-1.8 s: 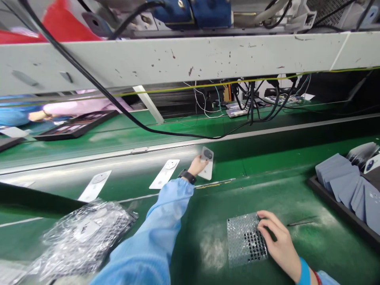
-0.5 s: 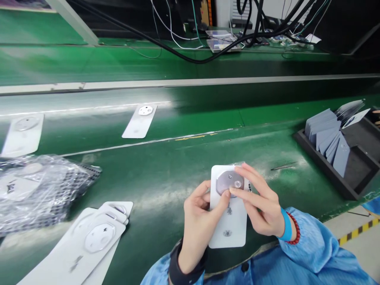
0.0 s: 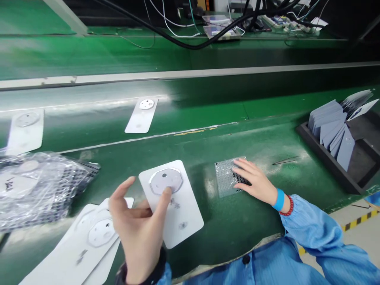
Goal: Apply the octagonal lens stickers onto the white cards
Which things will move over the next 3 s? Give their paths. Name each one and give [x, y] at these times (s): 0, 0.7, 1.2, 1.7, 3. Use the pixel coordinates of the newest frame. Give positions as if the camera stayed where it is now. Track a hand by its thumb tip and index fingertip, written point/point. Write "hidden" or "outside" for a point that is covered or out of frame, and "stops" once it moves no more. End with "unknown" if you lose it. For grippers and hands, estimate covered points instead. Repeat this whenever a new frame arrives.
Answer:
white card with octagonal lens: [172, 203] [235, 190] [234, 188] [205, 189] [234, 215]
clear sheet of black stickers: [231, 177] [235, 182] [233, 184] [229, 177] [230, 161]
left hand: [173, 189]/[145, 179] [234, 181]/[238, 181] [233, 180]/[236, 189] [203, 178]/[203, 181] [226, 191]/[227, 201]
right hand: [236, 180]/[232, 169] [240, 181]/[232, 180] [239, 183]/[232, 183] [244, 177]/[239, 178] [245, 201]/[225, 188]

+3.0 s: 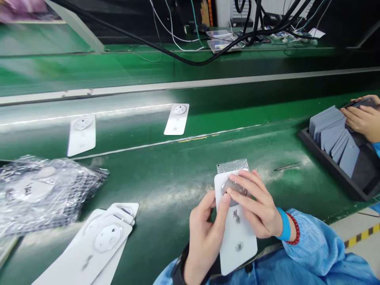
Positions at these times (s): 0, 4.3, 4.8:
white card with octagonal lens: [236, 222] [341, 155] [346, 156]
right hand: [246, 208]/[226, 194] [339, 148]/[343, 146] unknown

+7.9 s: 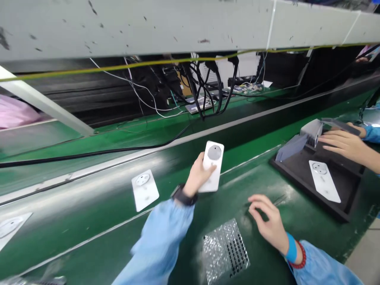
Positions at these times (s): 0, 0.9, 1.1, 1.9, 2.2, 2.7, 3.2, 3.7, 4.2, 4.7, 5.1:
clear sheet of black stickers: [225, 251] hidden hidden [228, 244] [231, 264] [229, 269] [228, 254] [225, 224] stops
white card with octagonal lens: [211, 166] outside outside outside outside [222, 265] [209, 262] outside outside outside outside
left hand: [218, 173]/[212, 162] [223, 257]/[221, 255] [222, 260]/[221, 249] [185, 266]/[191, 260] [219, 257]/[223, 258] [218, 268]/[227, 262] [210, 249]/[209, 249] [208, 281]/[213, 265] outside/[218, 268] outside/[220, 274] outside/[217, 269]
right hand: [251, 208]/[248, 213] [237, 259]/[218, 257] [234, 267]/[215, 264] [236, 251]/[228, 244] [237, 276]/[231, 257] [223, 256]/[222, 257] [229, 238]/[228, 242] [224, 267]/[214, 269] outside/[208, 284] outside outside

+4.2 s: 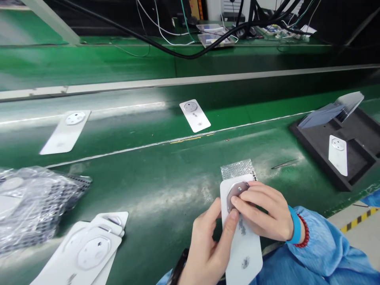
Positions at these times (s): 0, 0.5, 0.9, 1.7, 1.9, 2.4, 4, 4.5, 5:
clear sheet of black stickers: [238, 172] [238, 172] [238, 172] [238, 172] [238, 172] [238, 172] [243, 173] [241, 175] [253, 170]
white card with octagonal lens: [242, 228] [243, 228] [243, 226] [244, 229] [236, 223] [243, 197] hidden hidden hidden
white card with octagonal lens: [195, 116] [195, 116] [195, 116] [195, 116] [195, 116] [195, 116] [229, 99] [232, 100] [235, 101]
left hand: [234, 212]/[238, 196] [234, 212]/[245, 200] [233, 213]/[244, 196] [232, 202]/[238, 213] [225, 197]/[230, 208] unknown
right hand: [246, 211]/[233, 204] [246, 214]/[233, 208] [247, 216]/[234, 208] [257, 206]/[246, 188] [243, 209]/[235, 176] [240, 205]/[240, 184] [236, 188]/[231, 176] [240, 186]/[237, 170] [251, 182]/[247, 167]

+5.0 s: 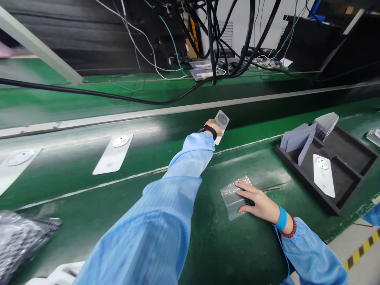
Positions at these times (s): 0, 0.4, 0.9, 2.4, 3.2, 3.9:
clear sheet of black stickers: [237, 197] [227, 200] [208, 227] [226, 233] [226, 233] [224, 227]
white card with octagonal lens: [220, 127] [181, 202] [213, 225] [214, 240] [215, 262] hidden
left hand: [224, 124]/[219, 120] [184, 197]/[176, 174] [212, 225]/[215, 224] [206, 244]/[202, 231] [209, 246]/[202, 236] unknown
right hand: [237, 210]/[232, 194] [231, 210]/[226, 199] [218, 235]/[210, 230] [213, 227]/[207, 236] [222, 251]/[203, 242] [228, 219]/[223, 216]

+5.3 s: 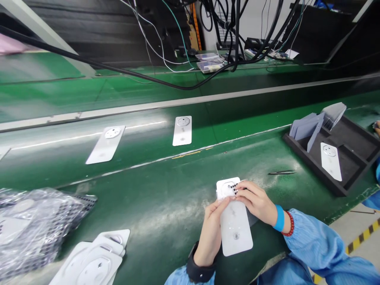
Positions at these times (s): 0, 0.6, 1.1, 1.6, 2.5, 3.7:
clear sheet of black stickers: [233, 201] [238, 203] [231, 199] [220, 192] hidden [234, 199]
white card with octagonal lens: [234, 216] [188, 220] [236, 219] [238, 220] [240, 228] hidden
left hand: [233, 198]/[233, 199] [195, 205]/[185, 195] [237, 209]/[236, 201] [240, 210]/[239, 198] [236, 202]/[237, 201] unknown
right hand: [238, 197]/[235, 199] [243, 189]/[243, 196] [236, 198]/[231, 204] [241, 197]/[231, 202] [239, 195]/[237, 177] [242, 213]/[242, 217]

